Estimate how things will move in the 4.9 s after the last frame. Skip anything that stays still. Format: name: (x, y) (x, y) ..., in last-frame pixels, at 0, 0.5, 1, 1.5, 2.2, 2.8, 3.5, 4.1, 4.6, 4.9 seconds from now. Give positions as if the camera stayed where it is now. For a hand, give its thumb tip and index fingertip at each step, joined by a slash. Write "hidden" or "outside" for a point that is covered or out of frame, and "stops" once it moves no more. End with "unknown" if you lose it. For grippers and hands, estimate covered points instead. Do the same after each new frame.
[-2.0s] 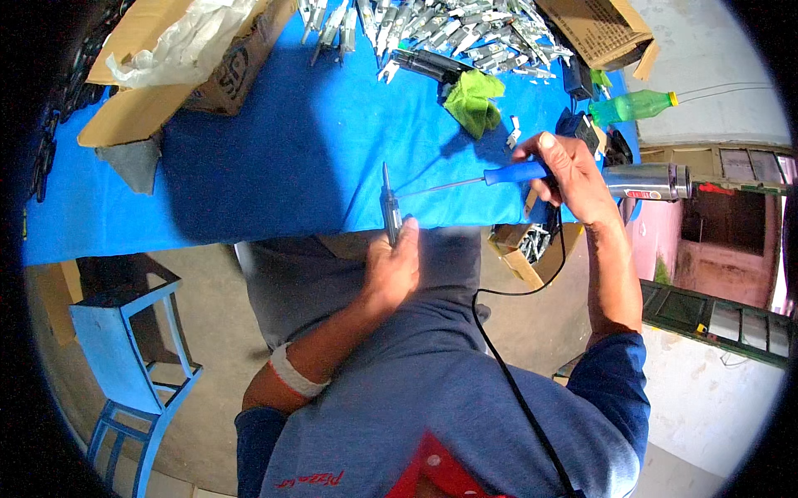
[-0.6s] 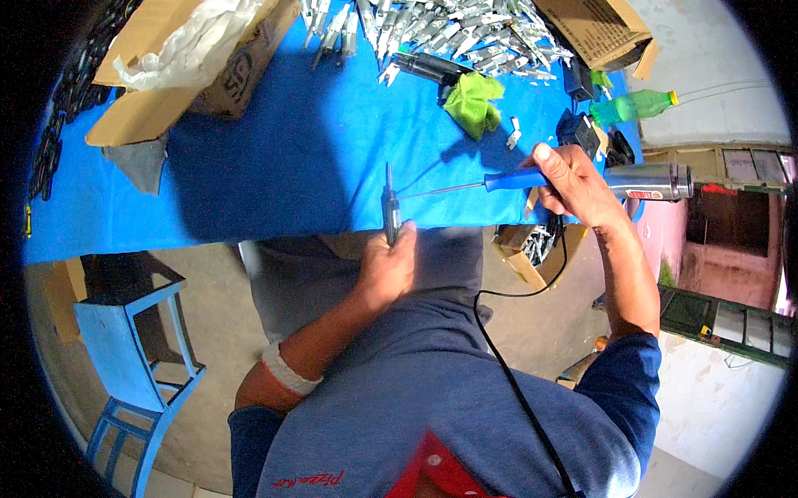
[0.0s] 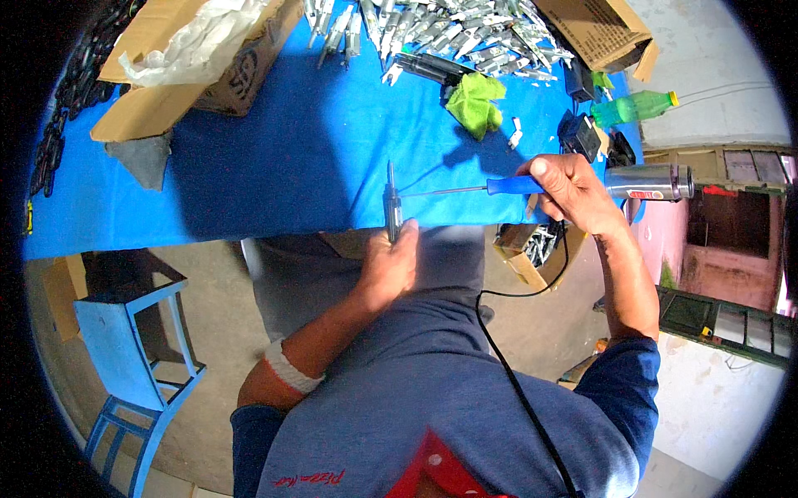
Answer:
blue-handled screwdriver: (500, 187) (523, 198) (505, 175) (503, 174) (507, 178) (506, 180) (494, 180) (492, 184) (492, 194) (491, 186)
black soldering iron with metal tip: (393, 209) (417, 210) (408, 203) (407, 199) (405, 203) (405, 202) (381, 208) (379, 209) (373, 212) (383, 211)
left hand: (414, 225)/(406, 256) (437, 238)/(434, 250) (426, 210)/(425, 232) (424, 210)/(426, 229) (424, 211)/(417, 231) (423, 213)/(419, 236) (401, 223)/(390, 249) (397, 229)/(389, 253) (394, 230)/(385, 251) (405, 225)/(390, 253)
right hand: (534, 167)/(522, 187) (549, 189)/(540, 174) (538, 165)/(551, 170) (555, 144)/(543, 166) (546, 155)/(539, 175) (536, 161)/(544, 185) (526, 156)/(534, 198) (521, 166)/(504, 183) (513, 211)/(505, 188) (523, 169)/(525, 204)

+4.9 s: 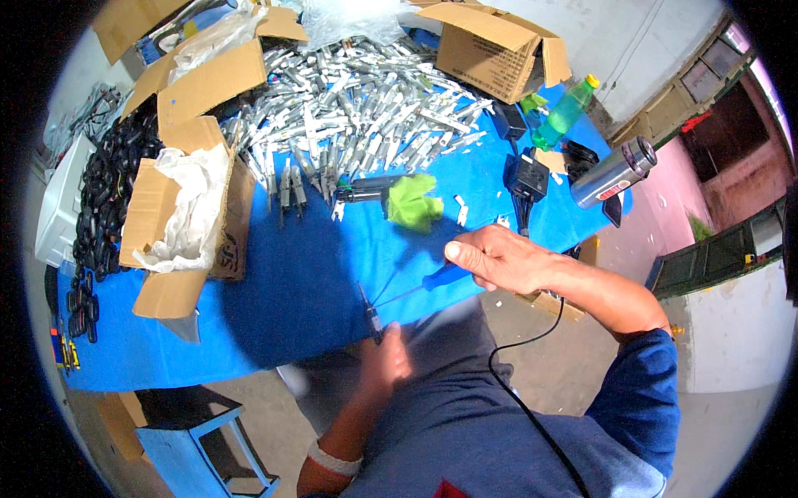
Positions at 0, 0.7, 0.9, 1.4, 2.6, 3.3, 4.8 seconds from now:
blue-handled screwdriver: (434, 280) (438, 276) (437, 278) (444, 272) (440, 283) (404, 249) (406, 248)
black soldering iron with metal tip: (374, 320) (378, 315) (378, 314) (380, 309) (373, 313) (377, 315) (424, 351)
green cloth: (414, 203) (414, 203) (414, 203) (414, 203) (414, 203) (414, 203) (435, 341)
left hand: (396, 325)/(391, 352) (403, 320)/(399, 347) (403, 318)/(401, 346) (403, 318)/(405, 341) (400, 319)/(396, 345) (400, 319)/(397, 346) (413, 355)/(437, 384)
right hand: (450, 258)/(474, 278) (454, 256)/(468, 266) (454, 259)/(478, 271) (455, 239)/(475, 260) (465, 288)/(455, 274) (427, 249)/(428, 233) (459, 330)/(444, 330)

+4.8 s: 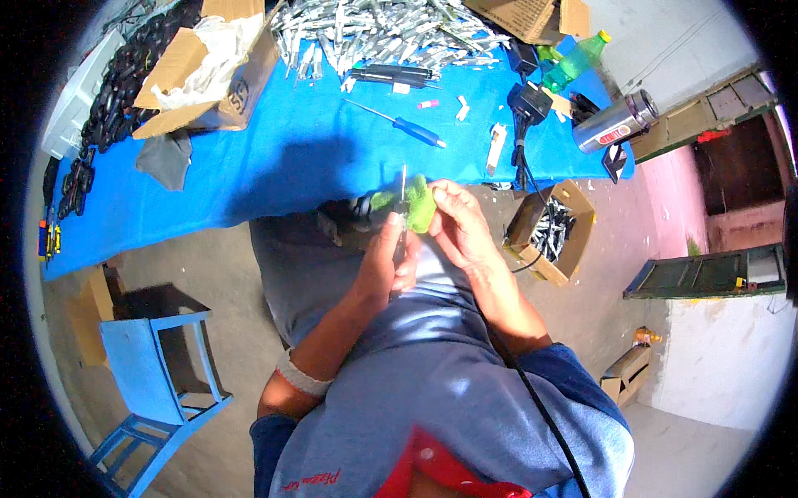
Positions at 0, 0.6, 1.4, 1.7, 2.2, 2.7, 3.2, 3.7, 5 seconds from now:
black soldering iron with metal tip: (401, 214) (415, 235) (413, 246) (414, 249) (420, 254) (418, 247) stops
green cloth: (415, 203) (434, 243) (424, 247) (428, 260) (445, 280) (434, 273) (430, 283) (431, 272) (434, 256)
left hand: (390, 216)/(408, 257) (403, 244)/(411, 286) (408, 250)/(414, 284) (409, 252)/(415, 281) (424, 266)/(417, 277) (427, 267)/(417, 280) (407, 254)/(408, 288) (411, 262)/(404, 280) (405, 253)/(409, 288)
right hand: (441, 192)/(426, 193) (440, 226)/(428, 224) (430, 243)/(426, 239) (429, 241)/(426, 248) (447, 249)/(460, 263) (434, 251)/(424, 251) (429, 257)/(429, 249) (431, 249)/(434, 263) (425, 258)/(428, 249)

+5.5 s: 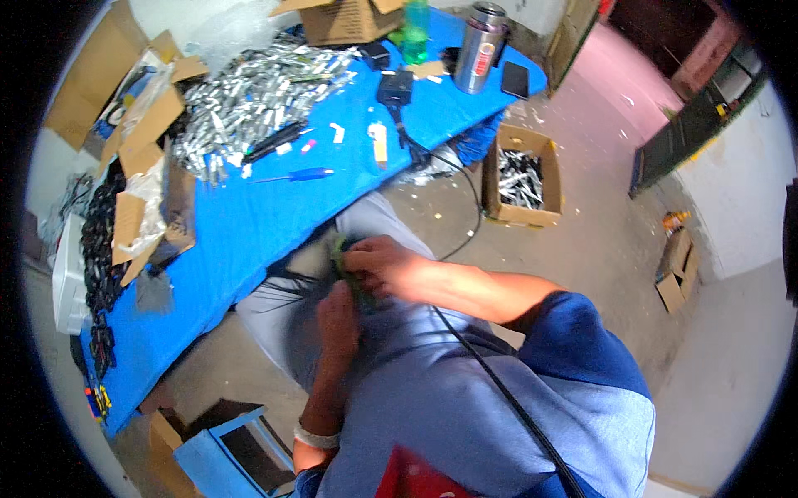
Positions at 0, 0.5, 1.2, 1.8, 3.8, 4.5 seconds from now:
black soldering iron with metal tip: (337, 268) (334, 254) (324, 278) (306, 286) hidden (250, 241)
green cloth: (349, 268) (351, 263) (349, 179) hidden (328, 120) (328, 120)
small cardboard box with white plastic liner: (152, 214) (152, 214) (152, 214) (152, 214) (148, 241) (154, 243)
left hand: (340, 285)/(350, 298) (328, 265)/(355, 302) (312, 270)/(341, 299) (296, 285)/(323, 305) (292, 291)/(318, 303) (240, 240)/(263, 257)
right hand: (346, 262)/(346, 270) (350, 241)/(347, 250) (375, 145)/(367, 161) (270, 144)/(286, 123) (196, 249)/(205, 223) outside

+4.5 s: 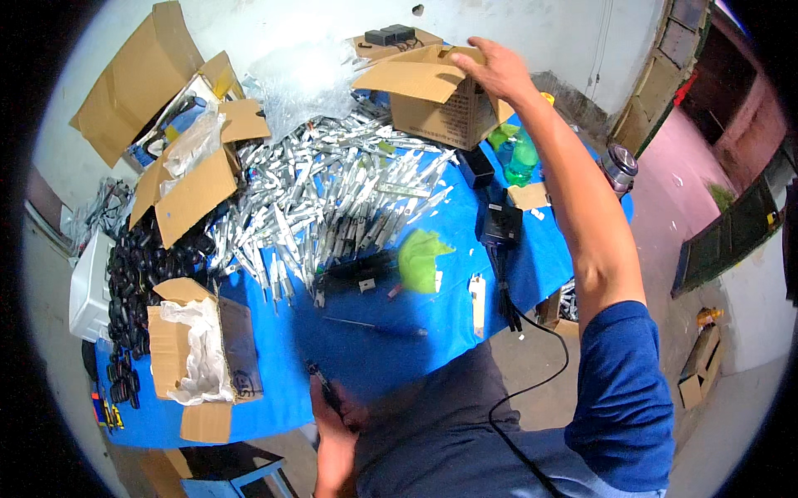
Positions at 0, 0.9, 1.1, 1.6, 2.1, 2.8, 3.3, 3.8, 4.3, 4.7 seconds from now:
black soldering iron with metal tip: (323, 383) (321, 382) (321, 378) (320, 372) (295, 349) (302, 345) (381, 358) (410, 363) hidden hidden
cardboard box with printed text: (443, 100) (483, 70) (495, 55) (466, 97) (457, 96) (464, 96) stops
left hand: (311, 379)/(338, 403) (310, 382)/(337, 401) (311, 382)/(337, 400) (311, 377)/(335, 396) (292, 352)/(316, 368) (297, 348)/(323, 362) (392, 355)/(393, 373) (415, 361)/(415, 376) (379, 369)/(382, 383) (369, 356)/(374, 376)
right hand: (455, 63)/(474, 46) (506, 14)/(515, 13) outside (481, 65)/(488, 61) (464, 50)/(471, 46) (353, 223)/(364, 217) (372, 221)/(371, 196) (388, 225)/(379, 205) (389, 240)/(383, 217) (375, 229)/(373, 206)

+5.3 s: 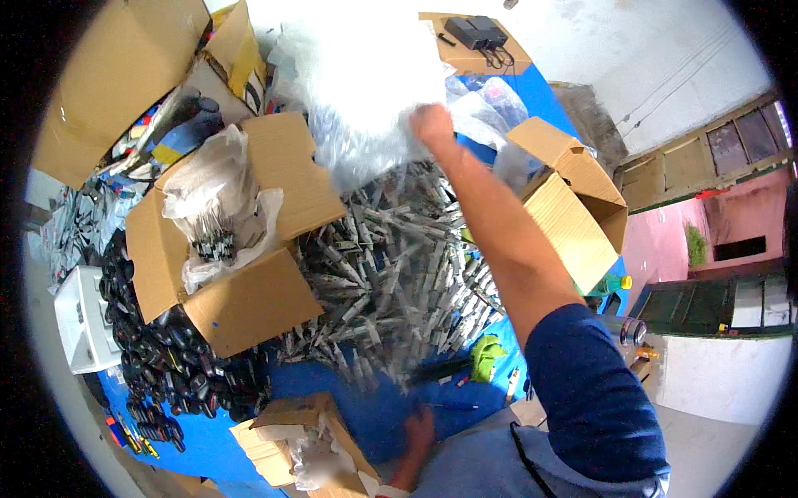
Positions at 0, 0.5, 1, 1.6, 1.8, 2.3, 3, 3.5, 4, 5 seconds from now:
large cardboard box with plastic liner and parts: (231, 237) (231, 237) (231, 237) (231, 237) (228, 243) (235, 228) (327, 73) (303, 202) (290, 247) (288, 239)
bubble wrap sheet: (368, 100) (357, 68) (360, 75) (303, 118) stops
left hand: (426, 408)/(426, 419) (437, 417)/(432, 415) (442, 423)/(436, 415) (448, 423)/(444, 422) (447, 421)/(445, 420) (440, 411)/(443, 417) (440, 405)/(441, 410) (449, 404)/(448, 405) (441, 406)/(435, 405) (451, 404)/(449, 406)
right hand: (406, 115)/(417, 113) (470, 14)/(467, 21) (402, 98)/(409, 91) (299, 162)/(321, 154) (271, 215)/(296, 195) (279, 164)/(290, 154) (387, 33)/(386, 44) (384, 185)/(379, 180) (343, 216)/(343, 202) (477, 98)/(505, 80)

